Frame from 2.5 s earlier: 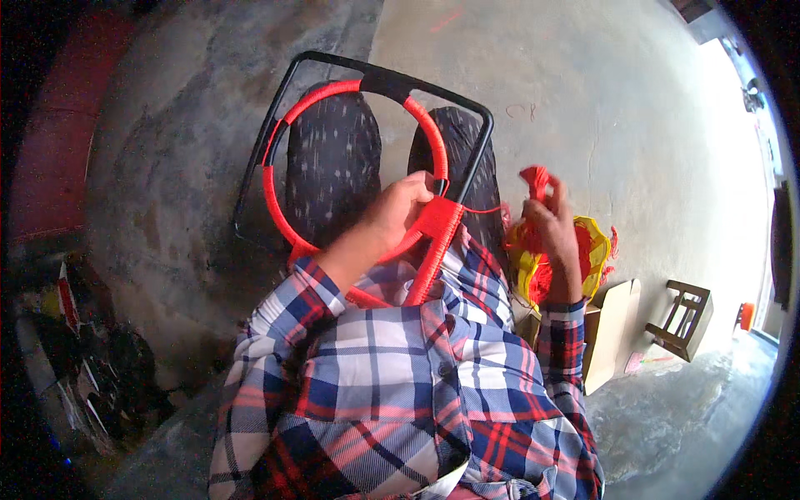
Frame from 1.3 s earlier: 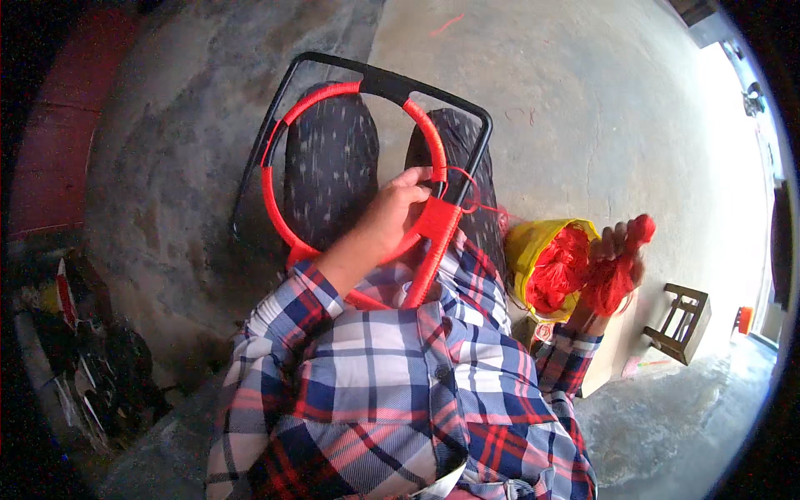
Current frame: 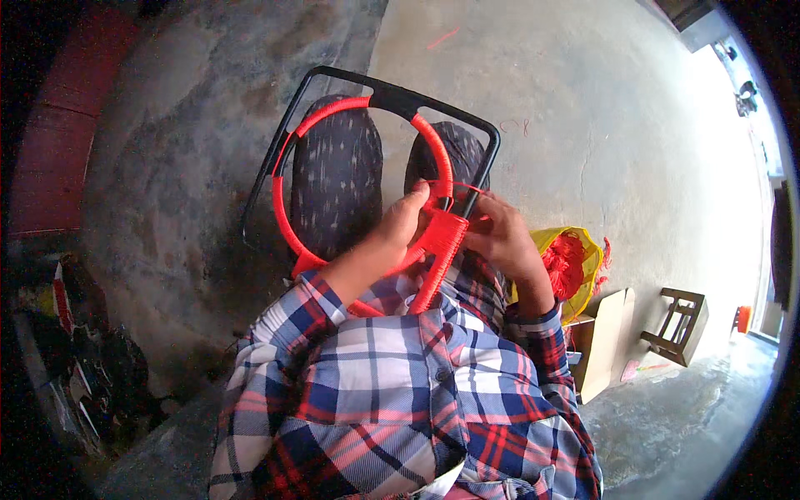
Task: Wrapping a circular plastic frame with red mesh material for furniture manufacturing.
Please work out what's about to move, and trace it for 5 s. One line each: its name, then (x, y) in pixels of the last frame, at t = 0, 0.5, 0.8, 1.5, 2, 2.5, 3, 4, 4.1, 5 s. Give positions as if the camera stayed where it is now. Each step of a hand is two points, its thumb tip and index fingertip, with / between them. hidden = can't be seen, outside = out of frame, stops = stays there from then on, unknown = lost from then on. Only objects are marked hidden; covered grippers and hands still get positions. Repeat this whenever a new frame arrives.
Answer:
black frame with red-wrapped ring: (364, 186) (361, 183) (356, 185) (354, 187) (345, 196) (351, 193) (353, 187) (356, 189) (358, 189) (350, 191)
bundle of red cord: (470, 225) (448, 216) (562, 219) (506, 235) (576, 254) (576, 233) (433, 164) (518, 239) (480, 236) (587, 250)
left hand: (425, 185)/(449, 196) (428, 198)/(436, 197) (421, 189)/(426, 190) (425, 195)/(446, 194) (417, 198)/(434, 192) (423, 201)/(437, 198) (410, 209)/(419, 185) (434, 206)/(442, 198) (437, 212)/(438, 201) (412, 181)/(430, 190)
right hand: (475, 230)/(470, 203) (441, 219)/(443, 186) (586, 209)/(584, 186) (487, 233)/(495, 237) (590, 234)/(583, 237) (582, 216)/(579, 208) (471, 194)/(488, 169) (514, 215)/(513, 206) (465, 226)/(469, 217) (596, 250)/(590, 227)

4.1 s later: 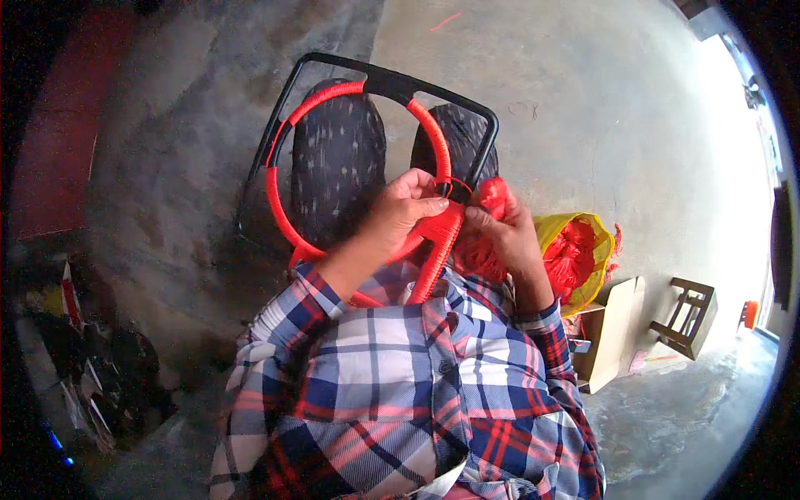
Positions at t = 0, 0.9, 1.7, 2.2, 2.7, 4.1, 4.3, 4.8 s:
bundle of red cord: (488, 222) (598, 240) (465, 174) (617, 246) (523, 212) (507, 238) (506, 241) (539, 179)
left hand: (443, 198)/(444, 186) (417, 165)/(436, 174) (432, 193)/(427, 163) (404, 156)/(418, 154) (428, 190)/(453, 182) (426, 193)/(448, 186) (427, 195)/(450, 185) (421, 182)/(444, 181)
right hand: (472, 212)/(477, 203) (607, 240)/(602, 216) (469, 178)/(462, 151) (632, 217)/(626, 210) (501, 206)/(504, 211) (488, 242)/(496, 246) (487, 257)/(488, 255) (530, 190)/(535, 164)

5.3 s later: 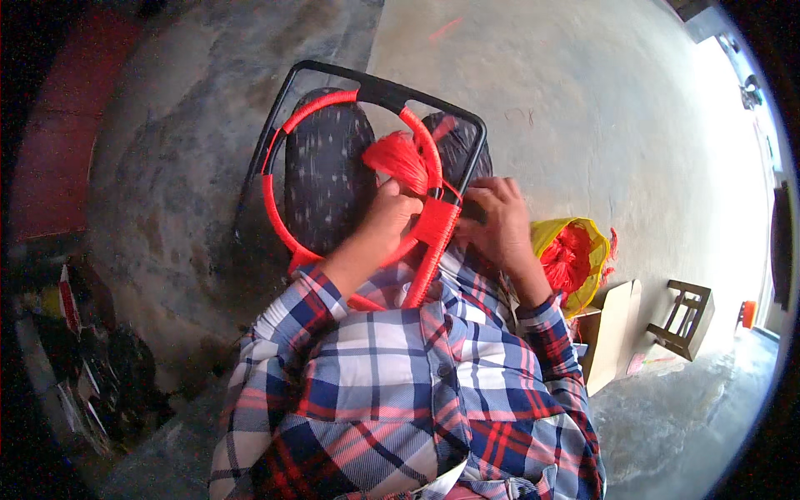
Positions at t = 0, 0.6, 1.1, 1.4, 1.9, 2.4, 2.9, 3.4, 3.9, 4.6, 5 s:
bundle of red cord: (400, 162) (483, 190) (490, 165) (447, 198) (512, 198) (577, 236) (520, 207) (650, 254) (476, 207) (495, 190) (609, 254)
left hand: (422, 204)/(430, 179) (429, 189)/(437, 173) (436, 185)/(435, 180) (430, 184)/(426, 185) (418, 181)/(414, 172) (440, 206)/(445, 191) (440, 205)/(445, 193) (420, 179)/(440, 185) (413, 168)/(444, 177) (421, 181)/(418, 165) (407, 163)/(430, 166)
right hand: (464, 214)/(476, 199) (524, 201)/(511, 198) (487, 163)/(486, 152) (440, 207)/(450, 186) (524, 204)/(510, 189) (650, 215)/(625, 228) (497, 203)/(502, 197) (670, 248)/(668, 254) (459, 239)/(453, 216) (518, 184)/(517, 170) (634, 232)/(621, 227)

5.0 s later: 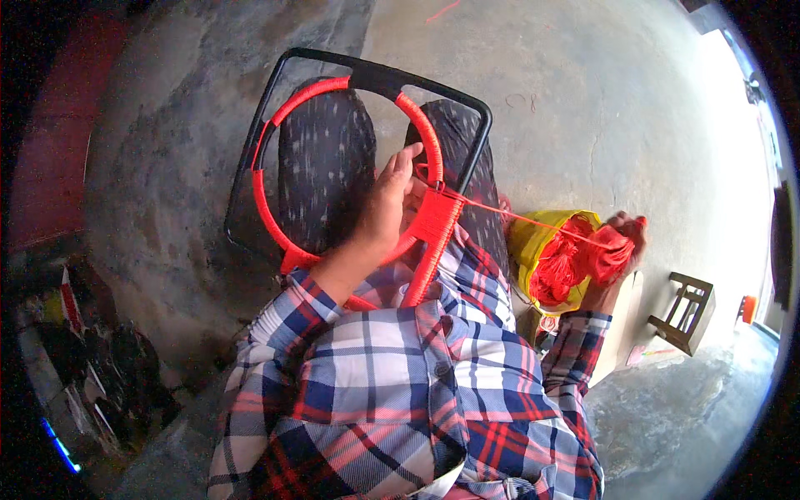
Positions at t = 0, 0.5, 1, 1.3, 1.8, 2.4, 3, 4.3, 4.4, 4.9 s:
bundle of red cord: (612, 249) (530, 215) (523, 236) (518, 166) (390, 145) (623, 262) (523, 227) (427, 184) (448, 181) (601, 238)
left hand: (402, 157)/(427, 159) (420, 190)/(444, 181) (425, 192)/(447, 181) (411, 171)/(427, 162) (418, 195)/(426, 166) (419, 180)/(436, 165) (437, 195)/(442, 192) (434, 182)/(421, 161) (435, 182)/(424, 161) (411, 158)/(426, 154)
right hand: (638, 227)/(625, 222) (505, 207)/(508, 210) (509, 224)/(509, 216) (512, 177)/(513, 153) (457, 203)/(466, 177) (651, 256)/(648, 236) (515, 220)/(518, 212) (445, 189)/(439, 150) (456, 176)/(449, 152) (629, 214)/(615, 204)

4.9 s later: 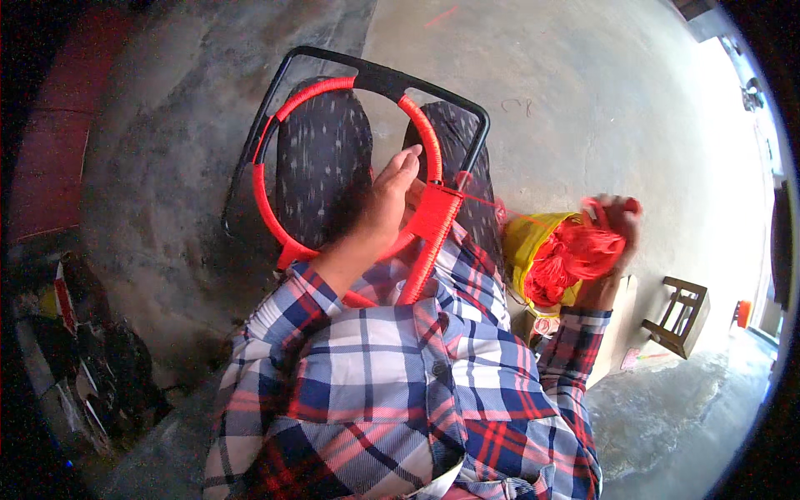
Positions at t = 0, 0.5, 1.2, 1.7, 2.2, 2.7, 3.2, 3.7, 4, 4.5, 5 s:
bundle of red cord: (596, 241) (508, 219) (530, 204) (440, 142) (466, 176) (508, 210) (491, 204) (506, 208) (583, 244) (499, 251) (440, 163)
left hand: (412, 158)/(426, 155) (423, 189)/(449, 175) (417, 175)/(433, 174) (406, 179)/(413, 156) (423, 182)/(437, 171) (434, 181)/(445, 161) (429, 172)/(433, 176) (445, 194)/(452, 185) (431, 186)/(443, 182) (432, 182)/(451, 178) (413, 167)/(412, 149)
right hand: (624, 218)/(611, 208) (486, 201)/(494, 209) (525, 190)/(525, 181) (472, 171)/(494, 143) (494, 196)/(491, 183) (564, 199)/(542, 185) (481, 198)/(484, 190) (491, 206)/(494, 198) (600, 216)/(602, 213) (514, 256)/(510, 225) (455, 185)/(478, 128)

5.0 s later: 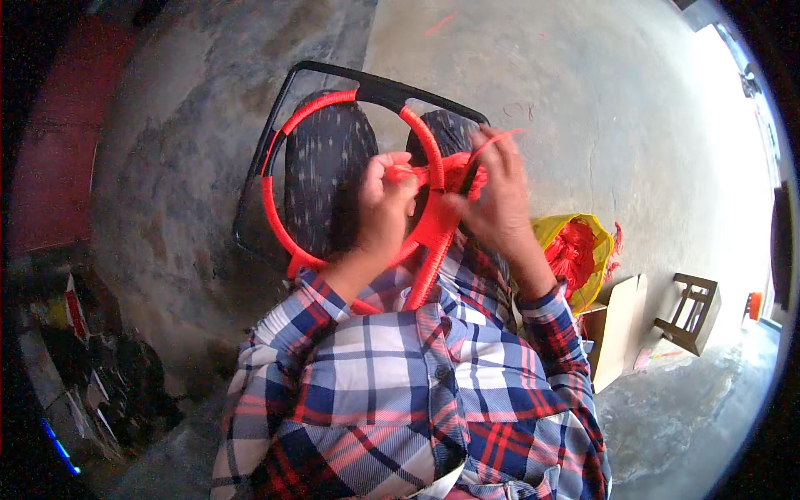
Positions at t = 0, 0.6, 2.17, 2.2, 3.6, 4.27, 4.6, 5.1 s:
bundle of red cord: (438, 174) (582, 232) (499, 228) (497, 231) (538, 255) (500, 228) (495, 158) (390, 167)
left hand: (411, 179)/(409, 161) (414, 180)/(414, 164) (422, 201)/(432, 194) (423, 201)/(432, 195) (412, 192)/(439, 194) (418, 195)/(442, 197) (404, 177)/(420, 172) (423, 213)/(437, 189)
right hand: (453, 195)/(472, 137) (585, 199)/(578, 192) (486, 214)/(485, 226) (481, 227)/(483, 237) (552, 230)/(545, 234) (484, 220)/(483, 219) (496, 181)/(493, 159) (454, 218)/(458, 195)

